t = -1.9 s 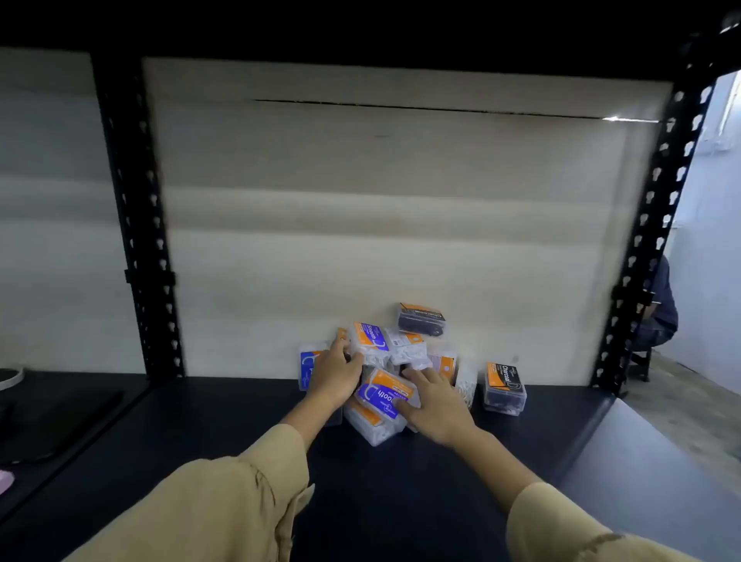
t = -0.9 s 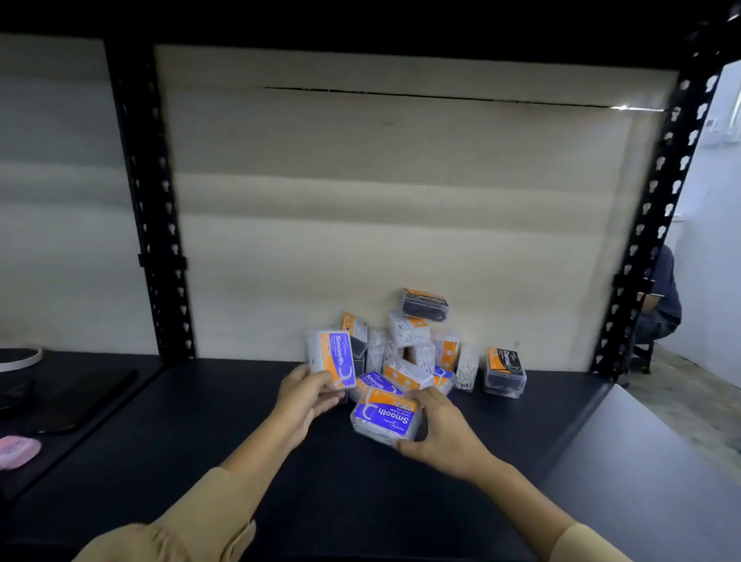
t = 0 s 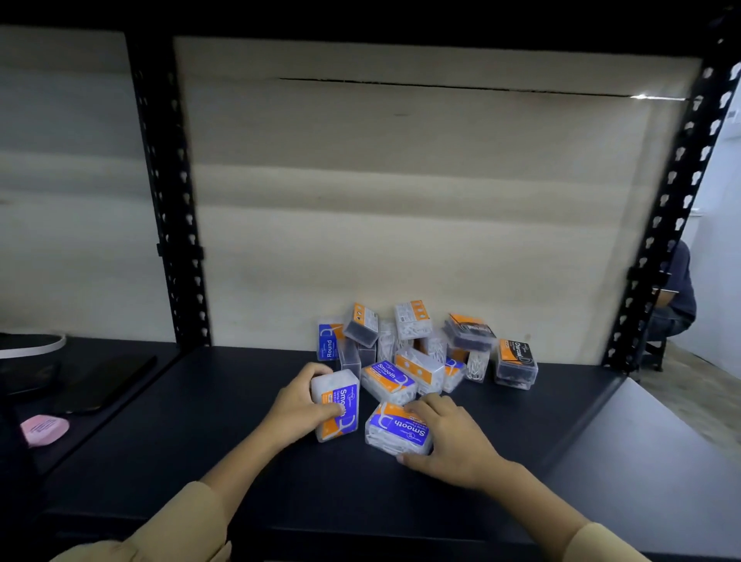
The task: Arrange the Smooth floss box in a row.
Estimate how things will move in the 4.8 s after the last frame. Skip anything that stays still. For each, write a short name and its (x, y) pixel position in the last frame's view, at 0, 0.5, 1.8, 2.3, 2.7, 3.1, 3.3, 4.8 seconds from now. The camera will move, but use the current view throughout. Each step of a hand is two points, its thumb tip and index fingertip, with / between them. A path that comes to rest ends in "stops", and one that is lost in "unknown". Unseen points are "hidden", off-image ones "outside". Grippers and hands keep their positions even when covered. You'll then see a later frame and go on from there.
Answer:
Smooth floss box: (336, 404) (337, 412) (321, 421) (259, 420) (244, 419) (244, 415) (246, 407) (249, 399)
Smooth floss box: (398, 431) (398, 438) (407, 443) (294, 448) (254, 449) (248, 445) (235, 440) (248, 414)
Charcoal floss box: (470, 331) (470, 331) (470, 331) (470, 331) (470, 331) (470, 331) (470, 331) (489, 416)
left hand: (341, 409)/(335, 379) (355, 390)/(365, 364) (320, 407)/(335, 379) (261, 412)/(278, 387) (245, 399)/(262, 382) (252, 395)/(272, 398) (254, 394)/(274, 399) (374, 383)/(403, 360)
right hand: (394, 454)/(400, 398) (379, 432)/(372, 383) (418, 429)/(394, 397) (310, 438)/(301, 402) (295, 447)/(298, 396) (291, 444)/(301, 428) (275, 441)/(291, 427) (498, 418)/(473, 369)

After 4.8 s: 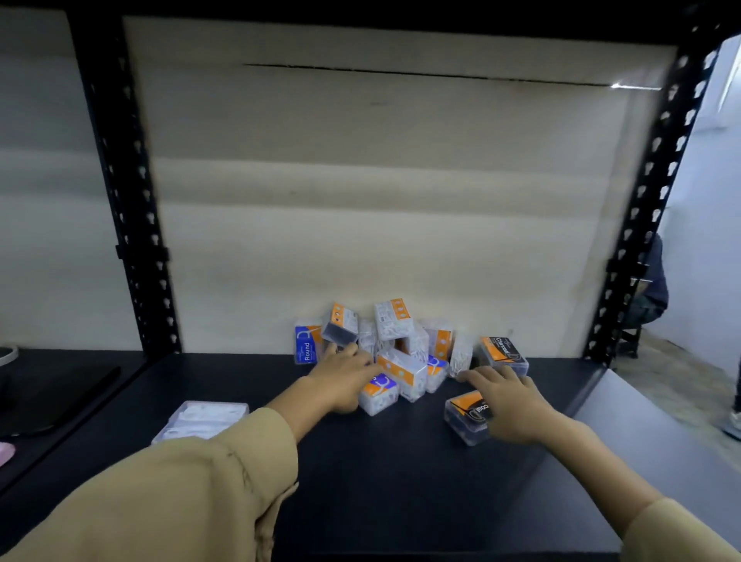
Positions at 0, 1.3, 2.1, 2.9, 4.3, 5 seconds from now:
Smooth floss box: (375, 392) (357, 422) (354, 433) (292, 402) (222, 400) (213, 407)
Charcoal floss box: (472, 417) (457, 445) (440, 441) (442, 437) (442, 447) (444, 447)
left hand: (354, 388)/(384, 362) (382, 435)/(382, 396) (370, 433)/(383, 397) (293, 394)/(313, 378) (244, 383)/(255, 385) (387, 336)/(393, 308)
right hand: (481, 420)/(456, 369) (424, 441)/(434, 405) (453, 406)/(437, 391) (439, 423)/(419, 394) (437, 426)/(421, 406) (412, 367)/(420, 350)

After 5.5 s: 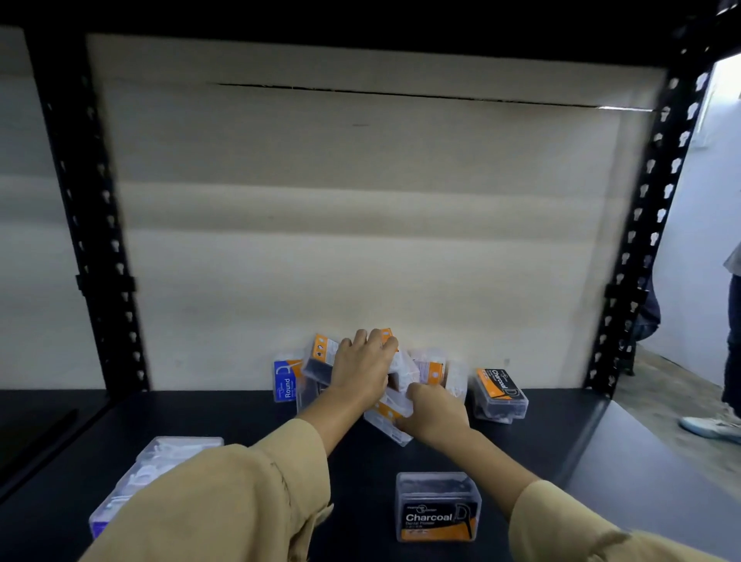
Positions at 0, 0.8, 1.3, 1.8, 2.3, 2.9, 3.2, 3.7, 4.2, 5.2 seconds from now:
Smooth floss box: (386, 350) (356, 425) (359, 458) (360, 463) (350, 475) (346, 479) (342, 481) (330, 483) (330, 486) (251, 439)
Round floss box: (390, 415) (439, 445) (464, 452) (469, 463) (488, 450) (492, 448) (489, 460) (493, 469) (512, 454) (347, 463)
left hand: (378, 363)/(388, 338) (346, 422)/(341, 400) (343, 468)/(341, 438) (344, 472)/(346, 434) (326, 476)/(338, 436) (336, 466)/(340, 424) (331, 467)/(338, 429) (324, 467)/(333, 426) (338, 466)/(346, 444) (252, 425)/(274, 411)
right hand: (395, 411)/(412, 407) (459, 460)/(452, 436) (489, 432)/(490, 449) (478, 491)/(476, 449) (508, 443)/(506, 468) (501, 431)/(503, 444) (507, 452)/(500, 436) (492, 486)/(451, 436) (492, 451)/(516, 428) (354, 457)/(345, 436)

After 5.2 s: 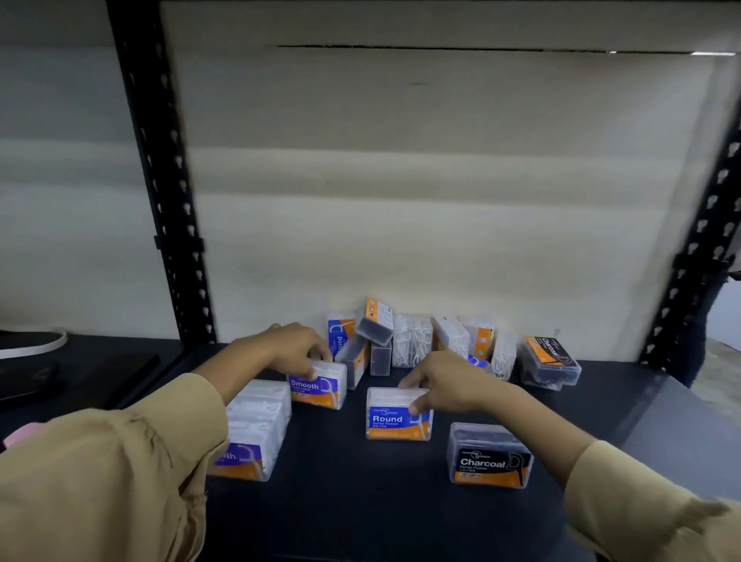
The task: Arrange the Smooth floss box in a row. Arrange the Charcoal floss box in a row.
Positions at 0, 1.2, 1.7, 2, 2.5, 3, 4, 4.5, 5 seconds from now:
Smooth floss box: (317, 384) (264, 380) (258, 378) stops
Round floss box: (399, 414) (368, 458) stops
Charcoal floss box: (375, 321) (375, 321) (375, 321) (374, 320) (371, 319) (385, 322) (479, 403) (480, 406) (484, 397)
Charcoal floss box: (353, 359) (353, 359) (353, 359) (350, 365) (349, 368) (352, 370) (388, 395) (386, 395) (393, 380)
left hand: (314, 373)/(332, 363) (268, 366)/(278, 375) (299, 349)/(301, 354) (357, 345)/(340, 344) (358, 349)/(340, 350) (356, 363)/(334, 365) (377, 413)/(381, 387) (403, 408)/(408, 369) (407, 369)/(403, 339)
right hand: (409, 407)/(400, 388) (380, 451)/(363, 423) (366, 427)/(364, 410) (387, 339)/(385, 332) (367, 329)/(373, 303) (387, 324)/(396, 314) (498, 419)/(491, 389) (491, 430)/(481, 395) (503, 377)/(510, 409)

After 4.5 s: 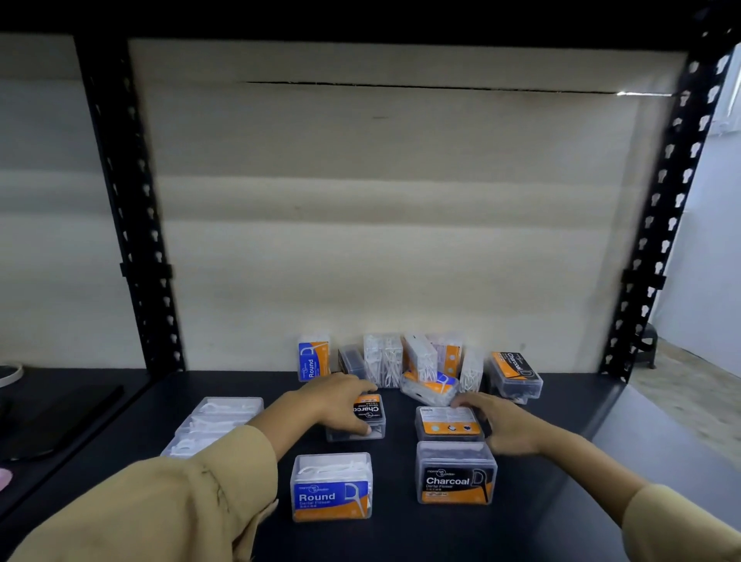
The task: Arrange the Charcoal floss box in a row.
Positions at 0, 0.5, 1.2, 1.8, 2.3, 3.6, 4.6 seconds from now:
Charcoal floss box: (449, 423) (453, 414) (453, 415) (475, 422) (537, 459) (528, 484) (530, 485)
Charcoal floss box: (357, 417) (363, 401) (357, 422) (367, 422) (427, 429) (520, 440) (516, 440)
left hand: (372, 429)/(378, 389) (376, 390)/(373, 360) (353, 399)/(348, 395) (349, 409)/(360, 389) (409, 419)/(414, 399) (499, 438)/(503, 430) (372, 364)/(351, 350)
right hand: (458, 447)/(449, 412) (469, 393)/(476, 425) (458, 417)/(460, 411) (487, 418)/(484, 405) (558, 454)/(539, 431) (548, 484)/(542, 428) (488, 382)/(524, 360)

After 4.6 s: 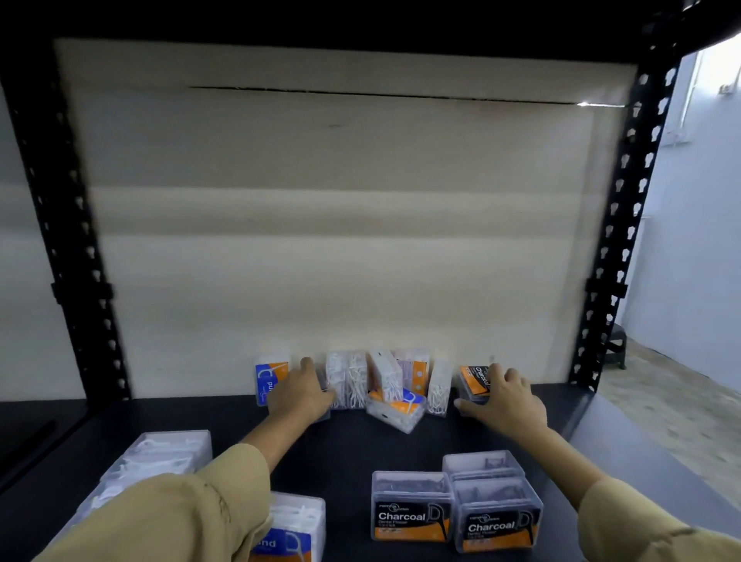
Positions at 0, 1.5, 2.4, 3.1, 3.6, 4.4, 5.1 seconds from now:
Charcoal floss box: (315, 394) (307, 439) (310, 421) (315, 445) (381, 459) (408, 468) (408, 470)
Charcoal floss box: (479, 382) (496, 441) (499, 440) (490, 435) (476, 434) (466, 438) (473, 444)
left hand: (333, 386)/(311, 370) (303, 445)/(296, 408) (297, 435)/(292, 410) (325, 430)/(324, 409) (381, 434)/(385, 433) (406, 455)/(413, 456) (403, 416)/(404, 414)
right hand: (455, 400)/(491, 375) (503, 454)/(510, 454) (510, 463)/(503, 428) (499, 430)/(496, 424) (486, 425)/(481, 422) (480, 431)/(465, 432) (480, 410)/(482, 427)

